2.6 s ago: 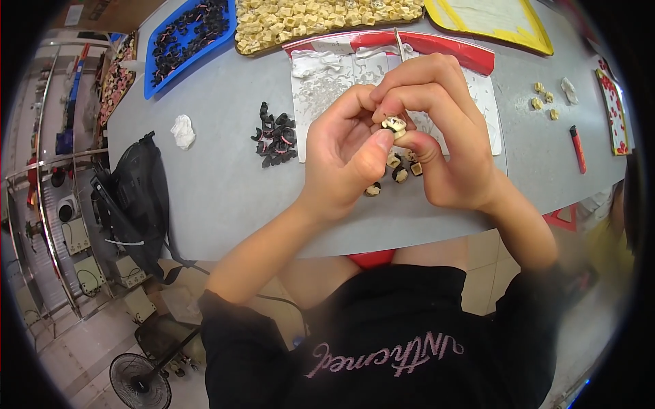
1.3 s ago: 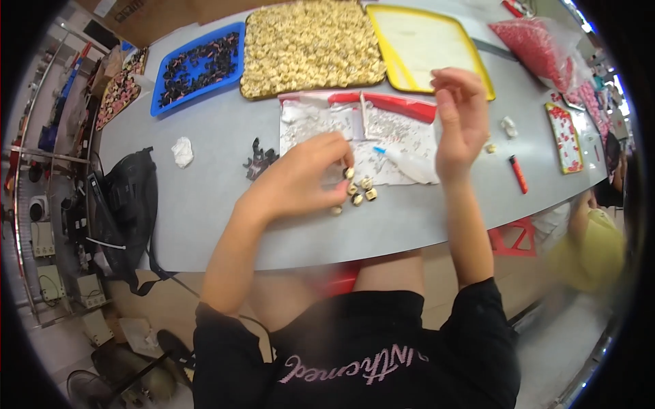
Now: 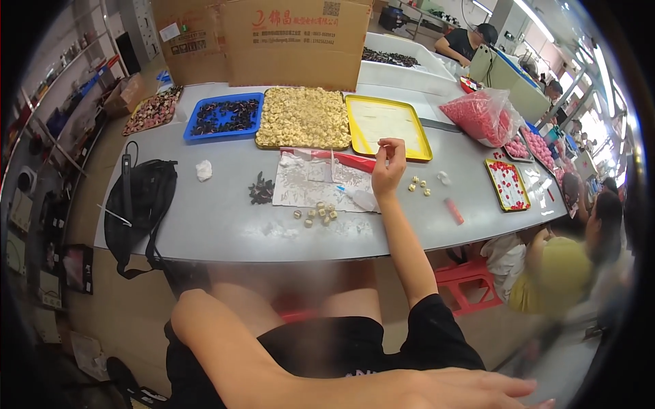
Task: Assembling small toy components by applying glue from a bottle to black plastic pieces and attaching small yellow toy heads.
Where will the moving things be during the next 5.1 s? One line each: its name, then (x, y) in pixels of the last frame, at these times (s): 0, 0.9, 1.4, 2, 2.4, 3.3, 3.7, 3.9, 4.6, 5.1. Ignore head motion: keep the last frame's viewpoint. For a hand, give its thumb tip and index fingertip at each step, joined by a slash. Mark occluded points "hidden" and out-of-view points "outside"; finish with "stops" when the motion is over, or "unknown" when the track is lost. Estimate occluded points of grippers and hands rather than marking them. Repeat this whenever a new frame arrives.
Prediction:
white paper tissue: hidden hidden hidden hidden hidden (321, 278) (315, 258) (317, 251) (336, 228) (321, 235)
left hand: outside/(507, 397) (320, 296)/(324, 306) (268, 227)/(260, 225) (265, 253)/(259, 253) (295, 264)/(297, 263) (308, 280)/(298, 263) (302, 255)/(295, 241) (307, 249)/(297, 230) (307, 257)/(309, 236) (229, 290)/(273, 218)
right hand: (381, 148)/(381, 144) (396, 142)/(395, 135) (411, 137)/(412, 130) (413, 140)/(413, 133) (358, 258)/(360, 259) (344, 281)/(345, 269) (343, 251)/(332, 244) (338, 244)/(334, 242) (373, 205)/(373, 197) (393, 209)/(373, 191)

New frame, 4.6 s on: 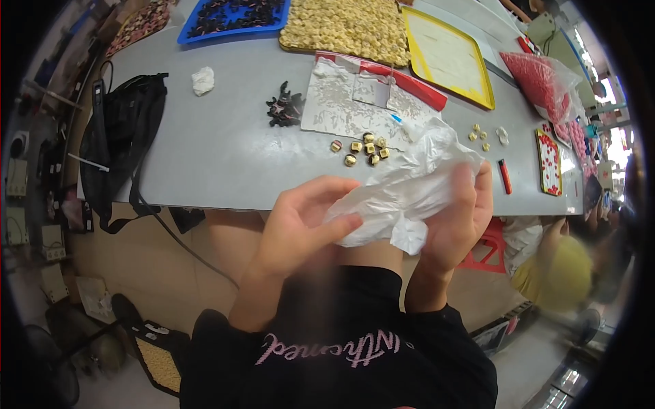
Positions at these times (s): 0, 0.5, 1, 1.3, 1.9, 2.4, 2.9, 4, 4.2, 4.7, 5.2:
white paper tissue: (404, 189) (402, 213) (401, 320) (395, 375) (397, 368) (394, 373) (388, 367) (433, 355) (431, 356) (426, 345) (428, 345)
left hand: (357, 223)/(362, 191) (249, 305)/(317, 163) outside/(357, 400) outside/(359, 387) outside/(370, 383) outside/(368, 383) outside/(366, 378) (342, 406)/(356, 377) (337, 404)/(353, 376) (339, 399)/(355, 372) (331, 395)/(346, 372)
right hand: (461, 170)/(459, 156) (497, 194)/(472, 154) (453, 402)/(464, 401) (431, 400)/(447, 398) (444, 381)/(459, 377) (430, 393)/(440, 393) (421, 382)/(435, 376) (386, 368)/(421, 383) (390, 374)/(419, 383) (417, 367)/(409, 326) (412, 372)/(394, 305)

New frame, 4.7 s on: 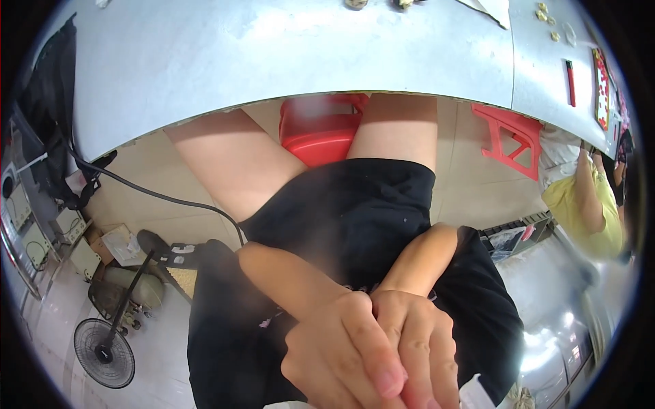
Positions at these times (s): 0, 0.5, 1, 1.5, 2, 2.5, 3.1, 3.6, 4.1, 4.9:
white paper tissue: (473, 395) (476, 399) (481, 403) (471, 401) outside (314, 405) (375, 187) (366, 114) (391, 84) (385, 254)
left hand: outside/(366, 406) (336, 407)/(354, 401) (328, 396)/(343, 389) (323, 382)/(338, 375) (315, 392)/(328, 391) (354, 361)/(376, 352) (313, 261)/(286, 157) (281, 196)/(276, 86) (388, 201)/(367, 95) (307, 244)/(324, 182)
right hand: outside outside outside outside outside outside (465, 268)/(413, 155) (474, 167)/(404, 80) (385, 139)/(421, 45) (512, 261)/(522, 201)

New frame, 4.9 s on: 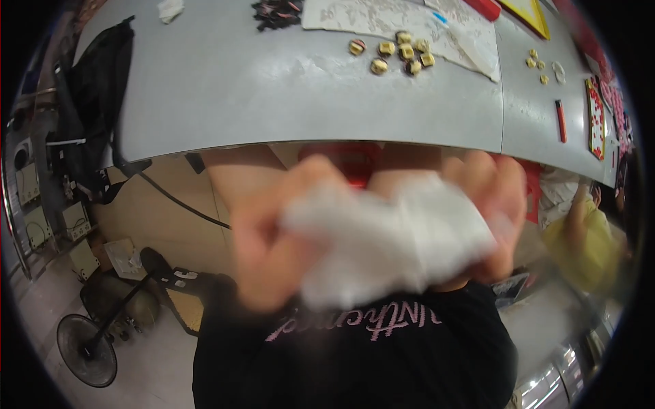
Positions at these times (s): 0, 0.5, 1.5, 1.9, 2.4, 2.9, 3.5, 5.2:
white paper tissue: (389, 243) hidden hidden hidden outside hidden hidden outside
left hand: (336, 235)/(351, 192) outside outside outside outside outside outside (395, 311)/(395, 289)
right hand: (486, 253)/(487, 207) outside unknown

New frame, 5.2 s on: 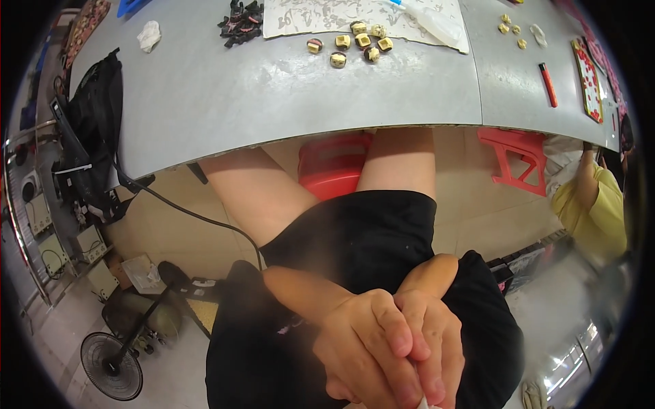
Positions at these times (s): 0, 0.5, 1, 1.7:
white paper tissue: (422, 403) (417, 240) (398, 279) (426, 383)
left hand: (383, 290)/(378, 267) (397, 237)/(400, 194) (304, 292)/(327, 283) (342, 406)/(344, 399)
right hand: outside (429, 329)/(425, 295) (361, 201)/(364, 205) (476, 357)/(431, 386)

